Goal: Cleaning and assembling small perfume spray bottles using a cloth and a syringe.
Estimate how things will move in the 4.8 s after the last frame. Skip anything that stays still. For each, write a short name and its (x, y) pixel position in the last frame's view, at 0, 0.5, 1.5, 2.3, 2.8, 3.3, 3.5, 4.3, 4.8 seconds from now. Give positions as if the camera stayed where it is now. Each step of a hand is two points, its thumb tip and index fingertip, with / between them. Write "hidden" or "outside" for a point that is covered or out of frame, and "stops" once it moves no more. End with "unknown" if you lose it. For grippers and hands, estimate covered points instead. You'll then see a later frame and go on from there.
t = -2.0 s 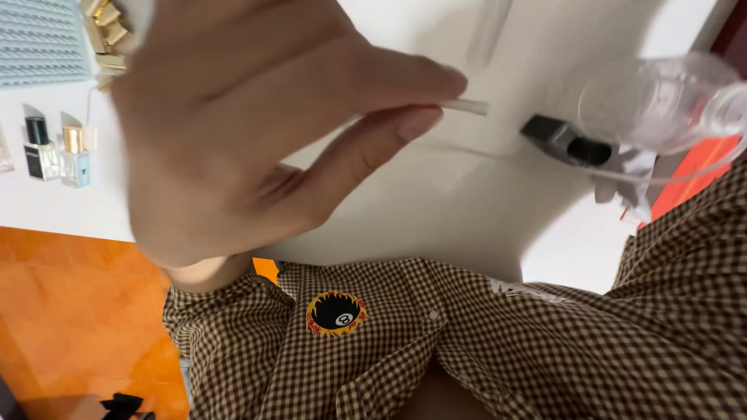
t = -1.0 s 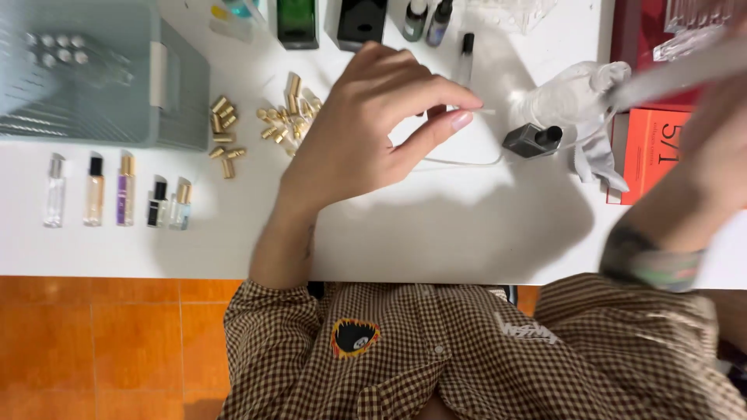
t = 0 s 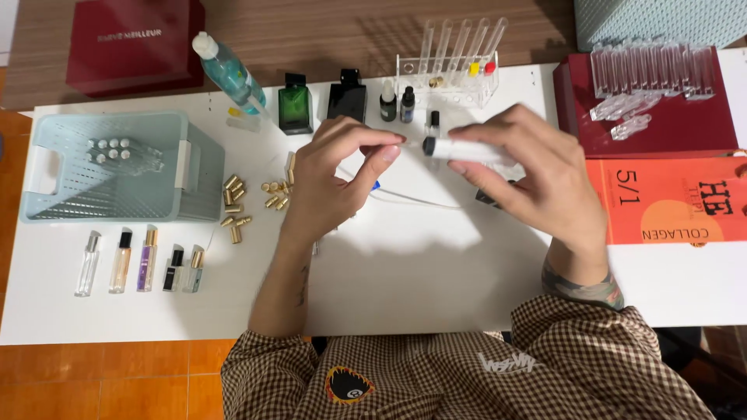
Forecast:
plastic syringe with white plunger: (473, 150) (466, 150) (448, 160) (475, 151) (470, 158) (457, 165) (454, 167) (573, 109) (573, 99)
clear tube with blue clamp: (377, 187) (378, 178) (383, 179) (388, 189) (386, 187) (389, 189) (391, 193) (406, 151) (398, 133)
left hand: (397, 151)/(398, 141) (392, 142)/(392, 130) (360, 144)/(379, 149) (394, 137)/(397, 127) (402, 147)/(402, 138) (378, 144)/(393, 150) (378, 142)/(393, 151) (397, 137)/(417, 151) (399, 139)/(413, 136)
right hand: (457, 166)/(463, 132) (454, 167)/(459, 135) (436, 174)/(443, 151) (464, 164)/(476, 141) (455, 173)/(466, 146) (443, 180)/(453, 155) (440, 181)/(452, 157) (557, 112)/(568, 90) (563, 98)/(573, 78)

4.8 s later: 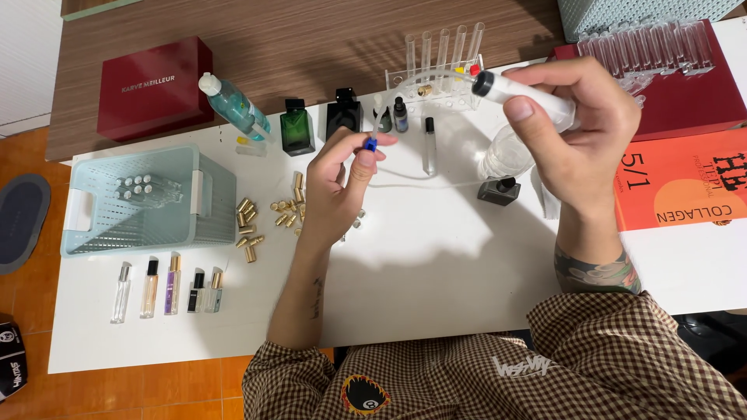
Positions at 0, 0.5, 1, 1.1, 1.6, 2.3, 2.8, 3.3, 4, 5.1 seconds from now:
plastic syringe with white plunger: (525, 97) (496, 107) (364, 159) (358, 154) (353, 154) (381, 150) (400, 159) (395, 142) (406, 149) (418, 107)
clear tube with blue clamp: (370, 146) (362, 131) (290, 185) (282, 177) (285, 151) (316, 111) (348, 91) (360, 65) hidden (323, 110)
left hand: (373, 151)/(389, 147) (358, 175)/(348, 144) (327, 156)/(367, 147) (320, 154)/(361, 148) (314, 140)/(356, 130) (346, 103)/(380, 113) (361, 78)/(390, 94) (351, 66)/(374, 83) (360, 73)/(380, 92) (342, 104)/(374, 79)
right hand: (514, 97)/(523, 77) (487, 111)/(495, 87) (384, 185)/(397, 142) (382, 183)/(399, 163) (373, 194)/(378, 182) (402, 197)/(413, 204) (409, 199)/(419, 201) (411, 193)/(417, 197) (428, 198)/(428, 196) (448, 186)/(484, 116)

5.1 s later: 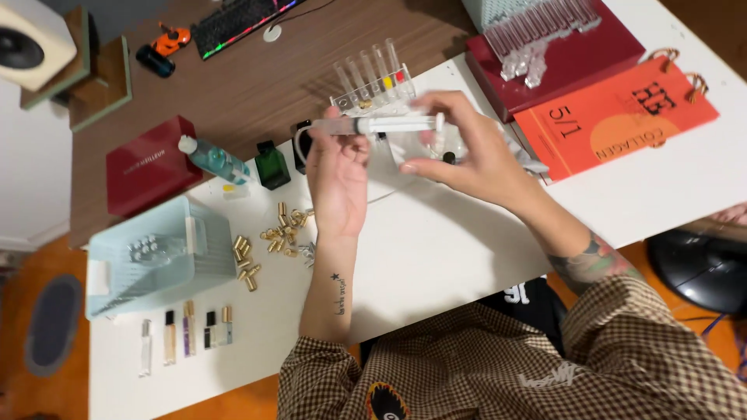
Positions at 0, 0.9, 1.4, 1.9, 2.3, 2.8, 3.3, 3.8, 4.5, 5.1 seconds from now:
plastic syringe with white plunger: (376, 125) (498, 103) (503, 111) (488, 116) (482, 130) (493, 139) (423, 172) (406, 204) (414, 190) (413, 182)
clear tube with blue clamp: (302, 146) (446, 267) (427, 265) (425, 261) (421, 264) (415, 280) (379, 232) (375, 197) (374, 192) (381, 193)
left hand: (315, 137)/(336, 114) (424, 186)/(433, 175) (421, 183)/(424, 177) (422, 181)/(423, 176) (420, 182)/(424, 176) (420, 192)/(434, 197) (309, 169)/(323, 172) (302, 180)/(305, 153) (356, 182)/(361, 177) (378, 191)/(378, 186)
right hand: (404, 172)/(415, 113) (493, 111)/(482, 104) (599, 59)/(527, 144) (544, 58)/(519, 134) (532, 72)/(519, 137) (551, 79)/(527, 147) (414, 202)/(407, 177) (392, 224)/(384, 205) (392, 210)/(386, 193) (388, 198)/(398, 195)

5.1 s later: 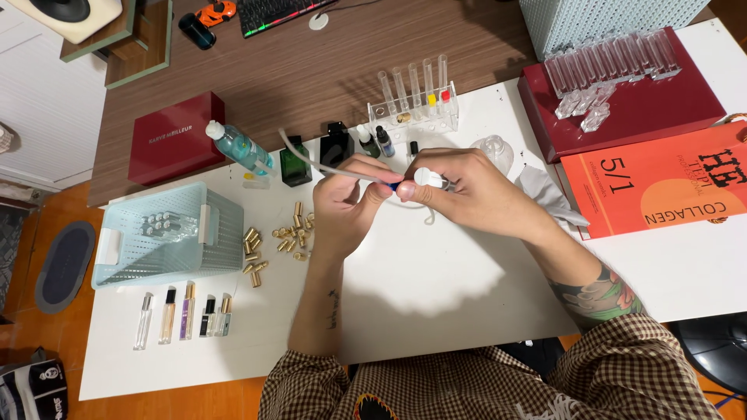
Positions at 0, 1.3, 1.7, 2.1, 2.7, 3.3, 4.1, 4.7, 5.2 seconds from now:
plastic syringe with white plunger: (430, 180) (608, 66) (597, 67) (567, 83) (554, 78) (543, 75) (516, 79) stops
clear tube with blue clamp: (393, 186) (368, 202) (377, 214) (370, 211) (368, 210) (367, 204) stops
left hand: (391, 183)/(392, 177) (354, 184)/(366, 168) (367, 197)/(371, 176) (357, 195)/(367, 176) (357, 196)/(365, 176) (356, 187)/(367, 170) (352, 187)/(363, 168) (353, 182)/(359, 163) (354, 182)/(352, 161)
right hand: (401, 193)/(411, 190) (592, 69)/(589, 69) (614, 59)/(598, 74) (647, 47)/(581, 120) (628, 40)/(574, 107) (616, 36)/(561, 99) (554, 37)/(532, 84) (555, 33)/(527, 79) (546, 30)/(529, 77)

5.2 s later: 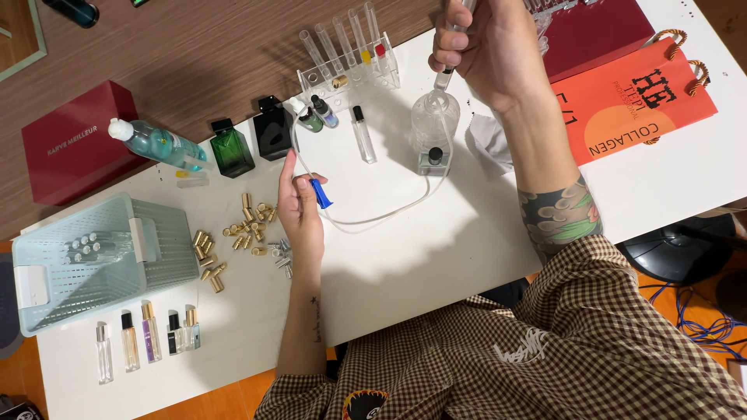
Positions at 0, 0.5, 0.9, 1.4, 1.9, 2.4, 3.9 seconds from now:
plastic syringe with white plunger: (459, 29) (451, 27) (522, 33) (578, 39) (462, 106) (379, 180) (434, 95)
clear tube with blue clamp: (320, 194) (322, 192) (327, 189) (335, 209) (256, 241) stops
small clear glass perfume bottle: hidden hidden (539, 44) (556, 54) (423, 120) (352, 187) (351, 176)
left hand: (303, 178)/(296, 153) (306, 177)/(290, 151) (316, 175)/(287, 152) (347, 179)/(323, 151) (373, 184)/(338, 138) (366, 213)/(334, 155) (367, 199)/(350, 165)
right hand: outside/(474, 32) outside/(459, 22) outside/(557, 5) (558, 55)/(582, 60) (436, 127)/(448, 97) (363, 213)/(354, 163) (421, 92)/(453, 8)

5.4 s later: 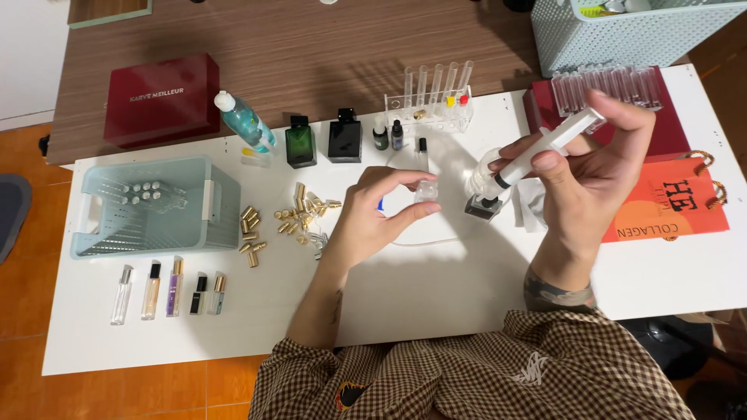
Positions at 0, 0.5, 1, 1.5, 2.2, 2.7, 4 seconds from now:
plastic syringe with white plunger: (546, 147) (510, 149) (503, 137) (484, 132) (476, 135) (461, 153) (595, 152)
small clear glass perfume bottle: (426, 191) (428, 194) (425, 184) (429, 184) (429, 182) (429, 186) (419, 216)
left hand: (436, 210)/(430, 178) (436, 210)/(431, 185) (436, 200)/(429, 174) (437, 198)/(429, 173) (437, 196)/(425, 172) (438, 197)/(426, 175) (431, 221)/(424, 204)
right hand: (542, 156)/(587, 114) (507, 154)/(546, 117) (500, 138)/(541, 99) (480, 132)/(515, 103) (473, 137)/(503, 110) (474, 144)/(492, 127) (632, 146)/(666, 118)

